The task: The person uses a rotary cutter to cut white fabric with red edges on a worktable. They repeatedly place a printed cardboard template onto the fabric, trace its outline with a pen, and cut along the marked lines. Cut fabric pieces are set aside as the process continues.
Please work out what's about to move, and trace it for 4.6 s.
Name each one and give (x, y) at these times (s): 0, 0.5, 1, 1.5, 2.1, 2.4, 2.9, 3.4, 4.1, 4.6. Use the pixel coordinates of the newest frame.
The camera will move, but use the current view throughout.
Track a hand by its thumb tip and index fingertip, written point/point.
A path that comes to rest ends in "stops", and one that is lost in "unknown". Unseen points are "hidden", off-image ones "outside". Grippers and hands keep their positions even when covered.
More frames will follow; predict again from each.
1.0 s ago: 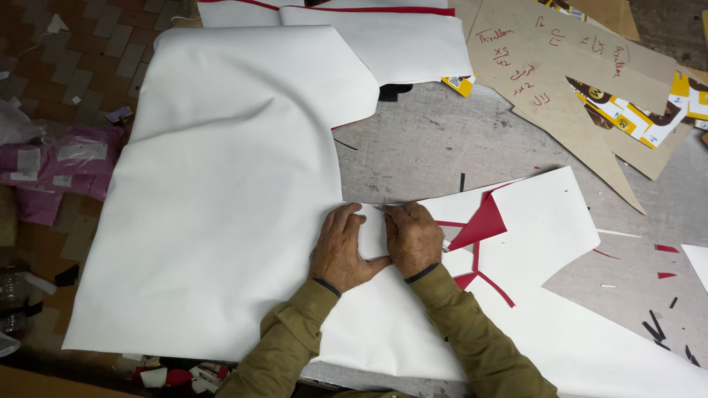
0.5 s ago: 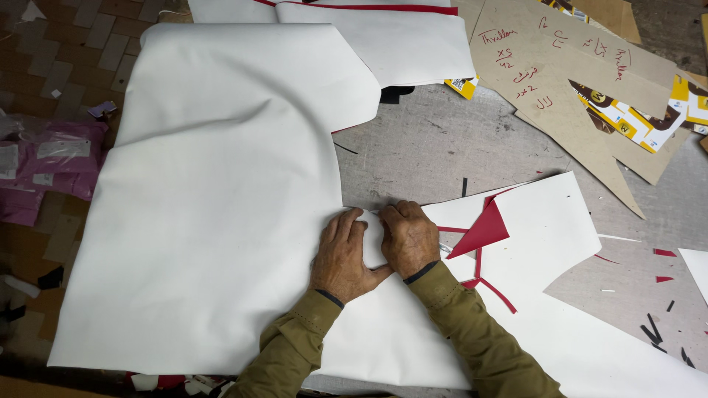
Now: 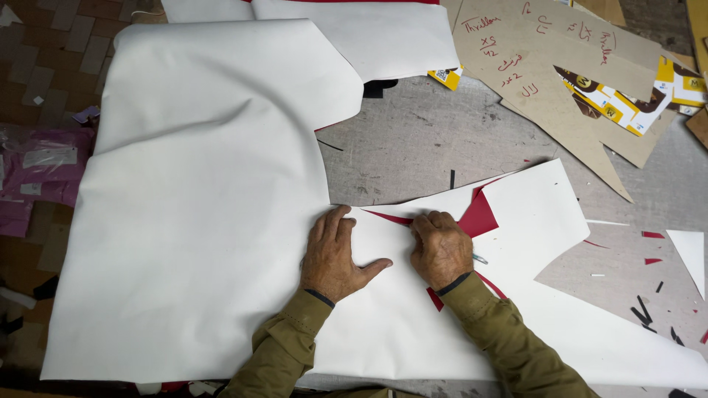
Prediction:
teal-handled cutter: (479, 260) (595, 194) (632, 204) (660, 320) outside outside outside outside outside outside
white fabric piece with red edges: (522, 219) (515, 224) (552, 223) (564, 275) (632, 287) (617, 316) (624, 188) (562, 180) (648, 106) (543, 76)
small red and white fabric scrap with thin strip: (435, 298) (435, 298) (435, 298) (538, 302) (441, 309) (480, 312) (333, 282) (362, 238) (337, 270) (200, 300)
left hand: (388, 265)/(353, 224) (386, 262)/(355, 213) (383, 259)/(353, 212) (499, 272)/(481, 208) (428, 295)/(437, 271) (482, 311)/(478, 294) (355, 273)/(338, 285) (388, 227)/(377, 199) (355, 262)/(350, 264) (162, 283)/(191, 300)
right hand: (421, 235)/(416, 226) (547, 202)/(589, 194) (599, 204)/(622, 199) (635, 305)/(628, 282) (682, 298)/(687, 270) (668, 307)/(684, 288) outside/(707, 179) (636, 127)/(624, 112) outside/(707, 36) outside

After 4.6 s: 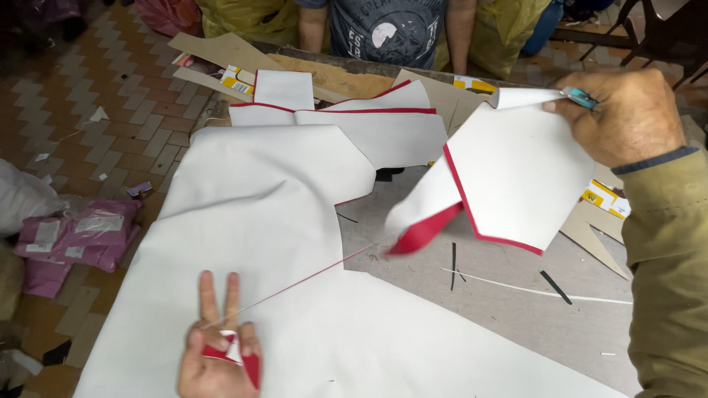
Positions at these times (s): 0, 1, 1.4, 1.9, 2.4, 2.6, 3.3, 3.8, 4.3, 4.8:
teal-handled cutter: (580, 98) (451, 76) (494, 229) outside (662, 323) (597, 242) (595, 388) outside outside outside
white fabric piece with red edges: (511, 175) (380, 88) (378, 115) stops
small red and white fabric scrap with thin strip: (230, 349) (337, 347) (332, 343) (320, 330) hidden hidden hidden hidden hidden hidden
tapered cardboard template with red writing: (454, 108) (454, 108) (454, 108) (454, 108) (454, 108) (454, 108) (565, 251) outside (457, 387) (445, 365)
left hand: (199, 333)/(219, 352) (353, 344)/(333, 321) (349, 345)/(330, 318) (354, 355)/(329, 306) outside/(324, 350) outside/(316, 361) outside/(406, 361) (355, 321)/(364, 305) (378, 315)/(384, 301) (414, 341)/(419, 308)
right hand: (549, 103)/(557, 93) (420, 58)/(434, 59) (476, 227)/(481, 222) outside (630, 328)/(649, 308) (570, 260)/(594, 225) (580, 362)/(574, 346) outside outside outside

